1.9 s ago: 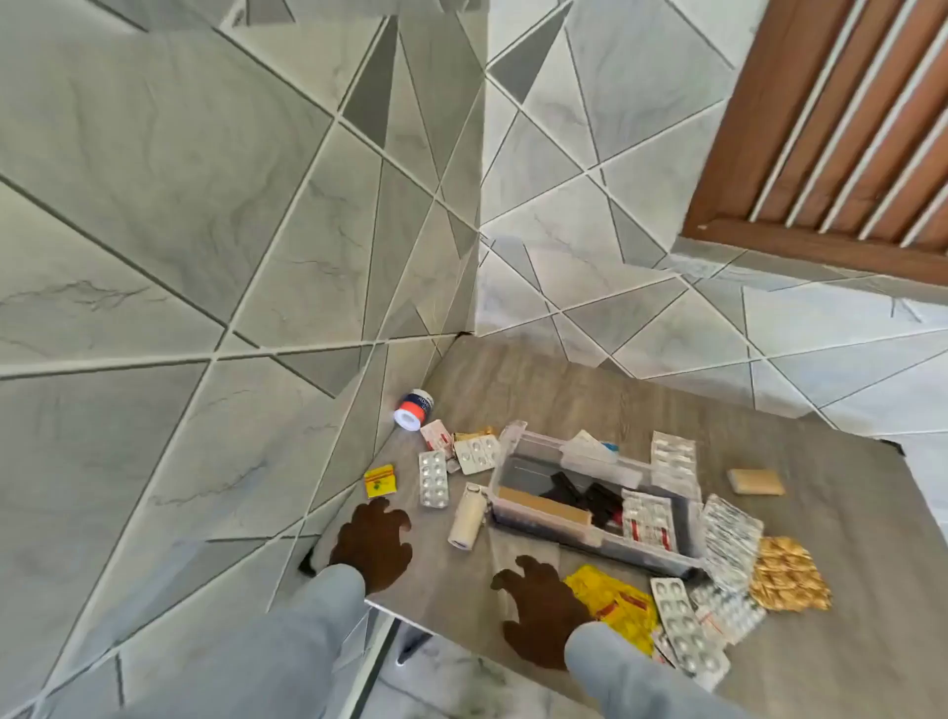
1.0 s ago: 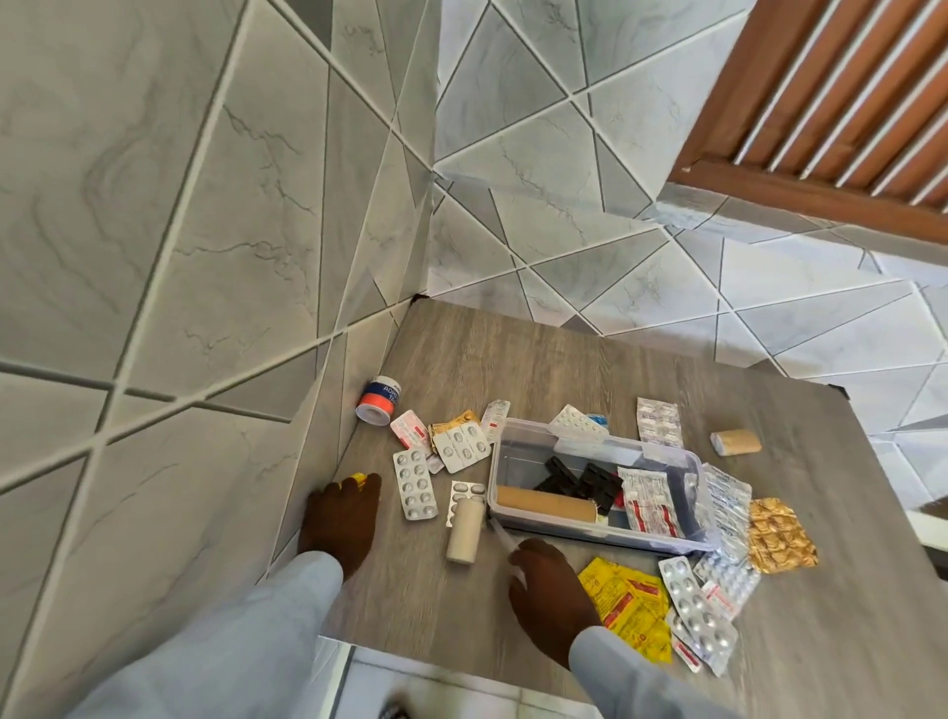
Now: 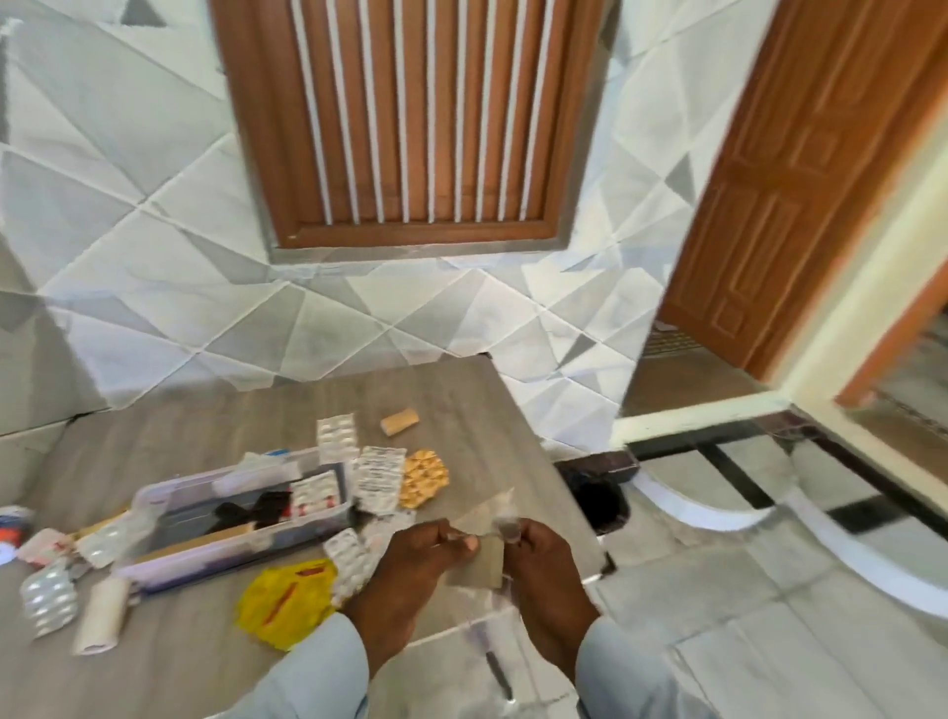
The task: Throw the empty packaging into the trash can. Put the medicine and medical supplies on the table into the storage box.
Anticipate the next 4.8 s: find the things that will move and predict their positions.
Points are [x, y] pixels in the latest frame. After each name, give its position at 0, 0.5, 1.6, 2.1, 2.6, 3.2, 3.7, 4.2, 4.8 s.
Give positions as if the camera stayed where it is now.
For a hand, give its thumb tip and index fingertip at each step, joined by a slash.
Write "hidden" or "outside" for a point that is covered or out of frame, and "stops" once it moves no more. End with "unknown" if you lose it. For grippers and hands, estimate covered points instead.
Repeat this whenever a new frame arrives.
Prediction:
small yellow cardboard packet: [477, 563] [666, 516] [638, 433] [596, 480] [571, 505] [571, 505] hidden hidden hidden
clear plastic bag: [486, 546] [659, 514] [636, 430] [598, 477] [574, 501] [574, 501] hidden hidden hidden
left hand: [476, 542]/[475, 546] [672, 497]/[650, 477] [635, 423]/[624, 424] [585, 471]/[580, 475] [574, 492]/[568, 495] [558, 406]/[558, 404] [578, 318]/[568, 313] [522, 420]/[513, 401] [247, 568]/[241, 544]
right hand: [486, 551]/[482, 535] [678, 520]/[666, 508] [651, 425]/[649, 427] [606, 468]/[608, 471] [592, 503]/[598, 502] [570, 394]/[562, 387] [587, 299]/[577, 278] [563, 344]/[547, 306] [369, 456]/[348, 419]

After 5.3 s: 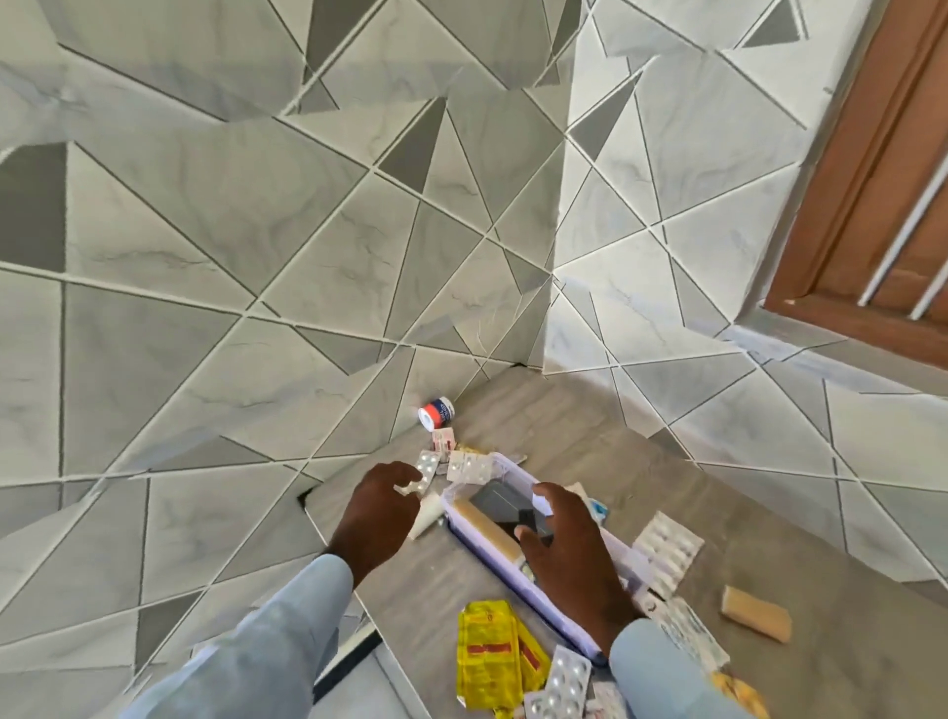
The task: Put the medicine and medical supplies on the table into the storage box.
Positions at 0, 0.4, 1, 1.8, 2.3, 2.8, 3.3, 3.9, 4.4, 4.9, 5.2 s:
red and blue adhesive tape roll: [436, 414] [436, 414] [454, 431] [487, 462] [487, 489] stops
cream bandage roll: [427, 513] [427, 513] [410, 513] [521, 494] [502, 498] [510, 492] [510, 497] stops
short tan bandage roll: [757, 614] [757, 614] [757, 614] [757, 614] [757, 614] [757, 614] [757, 614] [757, 614] [736, 603] [571, 517] [536, 517]
left hand: [414, 497]/[423, 479] [403, 456]/[414, 439] [432, 416]/[459, 399] [477, 469]/[517, 437] [482, 477]/[514, 462] [469, 474]/[486, 476] [481, 497]/[492, 501] [601, 522]/[617, 523] [664, 541]/[680, 536] [557, 475]/[564, 473] [525, 467]/[541, 469]
right hand: [518, 527]/[530, 485] [442, 476]/[460, 444] [399, 519]/[431, 477] [496, 504]/[527, 471] [488, 505]/[509, 472] [484, 495]/[497, 494] [505, 536]/[515, 529] [667, 606]/[688, 601] [751, 617]/[749, 578] [554, 500]/[590, 504] [518, 493]/[550, 505]

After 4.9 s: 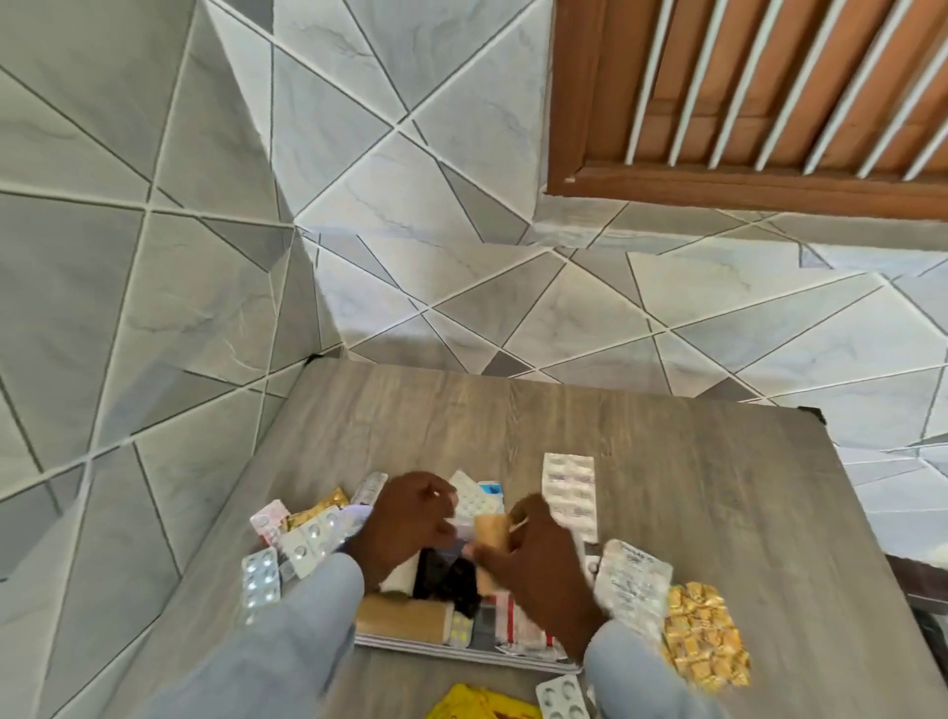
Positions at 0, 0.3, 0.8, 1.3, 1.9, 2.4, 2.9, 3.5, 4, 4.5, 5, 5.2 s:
short tan bandage roll: [490, 549] [444, 559] [437, 554] stops
bunch of yellow sachets: [481, 704] [481, 704] [481, 704] [481, 704] outside outside [526, 717] [518, 578] [528, 602] [509, 600] [492, 609] [492, 609]
silver strip of round pills: hidden hidden hidden outside outside outside [574, 697] [541, 534] [526, 561] [522, 551] [523, 594] [523, 594]
bunch of silver and gold foil strips: [655, 605] [655, 605] [655, 605] [655, 605] [655, 605] [655, 605] [655, 605] [655, 605] [655, 605] [655, 605] [655, 605] [632, 611]
left hand: [448, 505]/[456, 499] [403, 515]/[423, 506] [364, 531]/[384, 525] outside/[464, 710] outside outside outside [450, 586]/[456, 581] [476, 589]/[489, 568] [497, 569]/[501, 552] [548, 513]/[550, 511] [567, 504]/[548, 476]
right hand: [466, 551]/[505, 524] [413, 554]/[454, 538] [435, 564]/[441, 565] outside outside outside outside [547, 588]/[545, 572] [547, 575]/[543, 564] [548, 538]/[550, 537] [645, 583]/[683, 546] [620, 623]/[659, 540]

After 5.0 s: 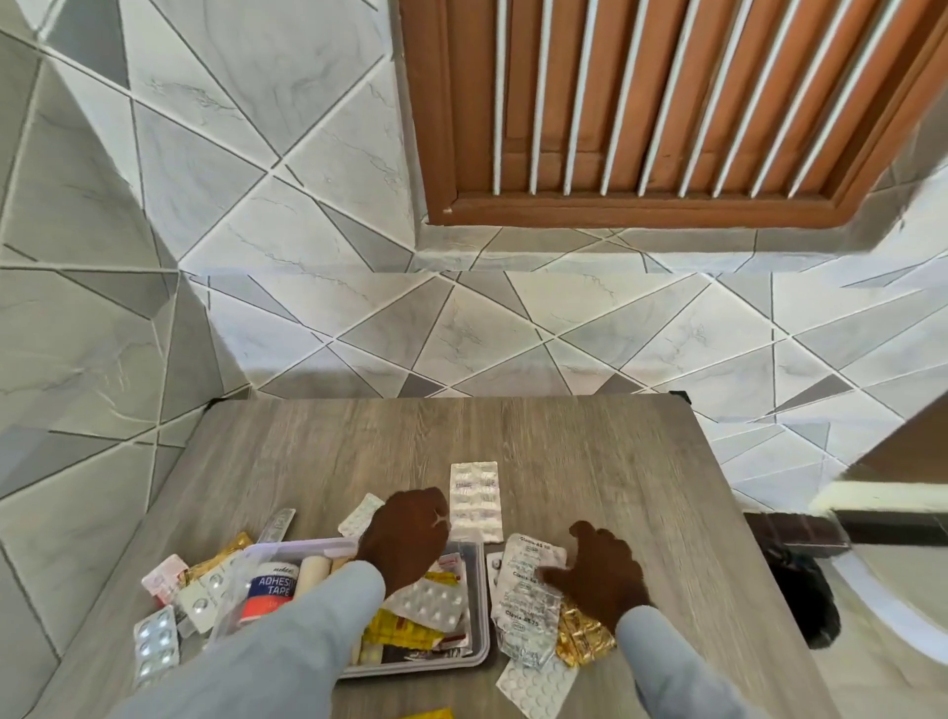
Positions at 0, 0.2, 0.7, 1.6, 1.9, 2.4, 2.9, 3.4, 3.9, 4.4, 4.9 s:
wide white blister pack: [476, 500] [476, 500] [479, 498] [441, 484] [422, 597] [412, 615] [396, 566] hidden hidden hidden hidden
bunch of silver and gold foil strips: [536, 600] [530, 596] [556, 556] [584, 506] [540, 521] [466, 556] [441, 589] [402, 599] [401, 599] [394, 602] [380, 609]
left hand: [441, 518]/[444, 517] [464, 508]/[446, 484] [475, 510]/[443, 460] [427, 494]/[421, 459] [397, 622]/[390, 574] [413, 640]/[401, 585] [376, 558]/[386, 571] [383, 599]/[394, 563] [373, 562]/[394, 531] [363, 570]/[387, 544] [254, 532]/[279, 513]
right hand: [535, 568]/[571, 529] [518, 611]/[551, 527] [559, 555]/[570, 503] [599, 508]/[638, 462] [552, 520]/[586, 480] [487, 559]/[515, 520] [470, 585]/[499, 526] [415, 585]/[452, 542] [424, 625]/[436, 579] [453, 627]/[435, 578] [369, 581]/[377, 545]

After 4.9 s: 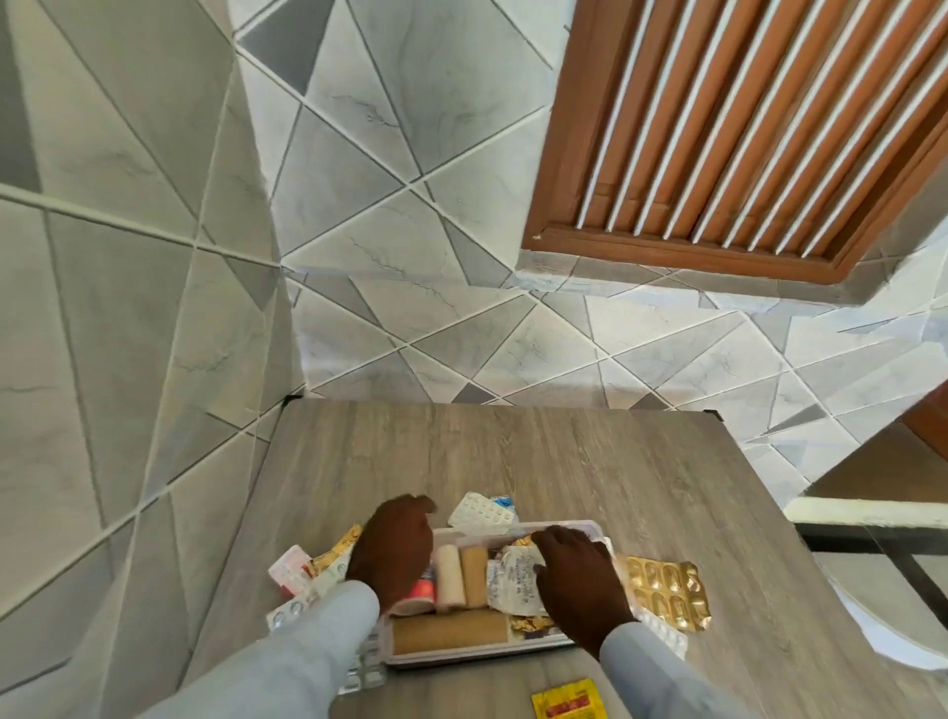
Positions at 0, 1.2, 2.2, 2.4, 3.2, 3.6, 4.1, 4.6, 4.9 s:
bunch of silver and pink pill strips: [290, 596] [302, 608] [494, 558] [534, 569] [522, 612] [510, 620] stops
silver pill pack with gold strip: [335, 560] [331, 587] [569, 537] [593, 556] [549, 579] [551, 590] stops
small white strip with red mark: [391, 523] [391, 523] [391, 523] [391, 523] [391, 523] [391, 523] [389, 525] [392, 493] [401, 475]
white pill pack with blue strip: [483, 513] [483, 513] [483, 513] [483, 513] [483, 513] [483, 513] [483, 513] [476, 512] [485, 476]
left hand: [420, 516]/[433, 499] [283, 584]/[282, 572] [489, 555]/[489, 507] [535, 571]/[521, 546] [539, 601]/[535, 549] [531, 558]/[538, 537] [403, 531]/[363, 508] [394, 495]/[385, 493] [393, 468]/[398, 458]
right hand: [536, 559]/[530, 529] [340, 562]/[331, 549] [567, 530]/[573, 523] [602, 544]/[607, 523] [565, 559]/[560, 524] [589, 566]/[587, 548] [521, 486]/[530, 458] [478, 520]/[489, 485] [490, 474]/[491, 465]

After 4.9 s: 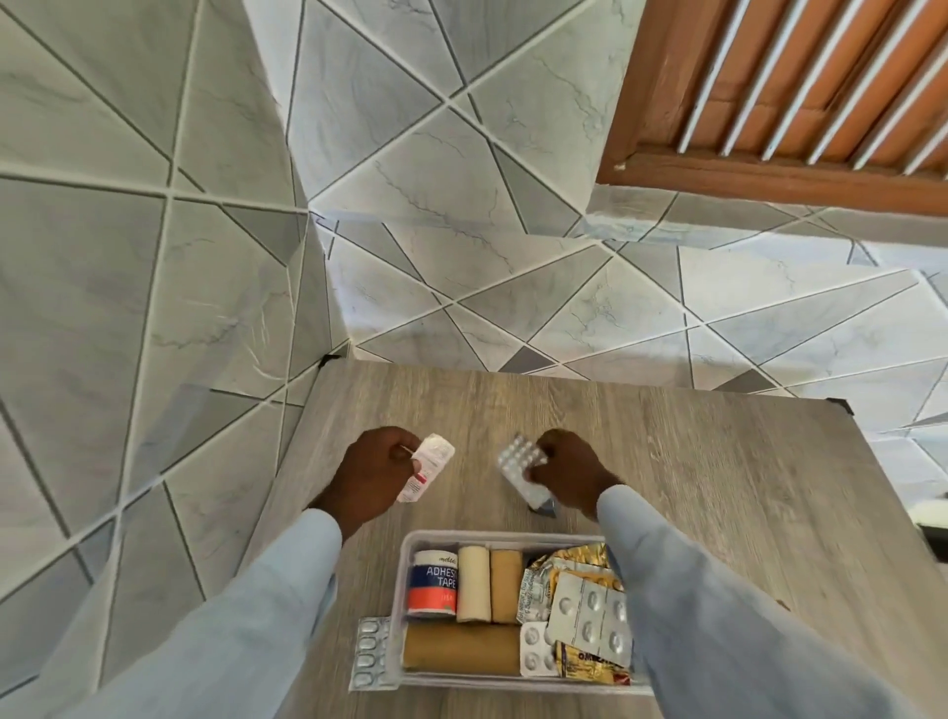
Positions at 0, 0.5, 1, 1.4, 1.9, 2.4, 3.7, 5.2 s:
single yellow sachet: outside outside outside outside outside [524, 608] [536, 632] [536, 632]
small white strip with red mark: [425, 467] [474, 573] [460, 575] [460, 575] [460, 575] hidden hidden hidden
white pill pack with blue strip: [524, 471] [525, 588] [502, 583] stops
silver pack of oval tablets: [373, 654] [373, 654] [373, 654] [385, 667] outside [445, 649] hidden hidden
gold and white blister pack pair: [747, 679] [747, 679] [747, 679] [747, 679] [747, 679] [747, 679] [747, 672] [727, 593]
long white strip of round pills: hidden [667, 605] [667, 605] [667, 605] [667, 605] [667, 605] [678, 619] [581, 559]
left hand: [415, 460]/[421, 449] [450, 535]/[479, 528] [372, 558]/[395, 538] [397, 677]/[388, 615] outside [414, 631]/[438, 609] [714, 585]/[712, 534] [617, 579]/[612, 552]
right hand: [530, 472]/[533, 460] [540, 589]/[551, 557] [541, 595]/[546, 565] outside outside [544, 603]/[545, 580] [738, 689]/[770, 585] [734, 573]/[720, 562]

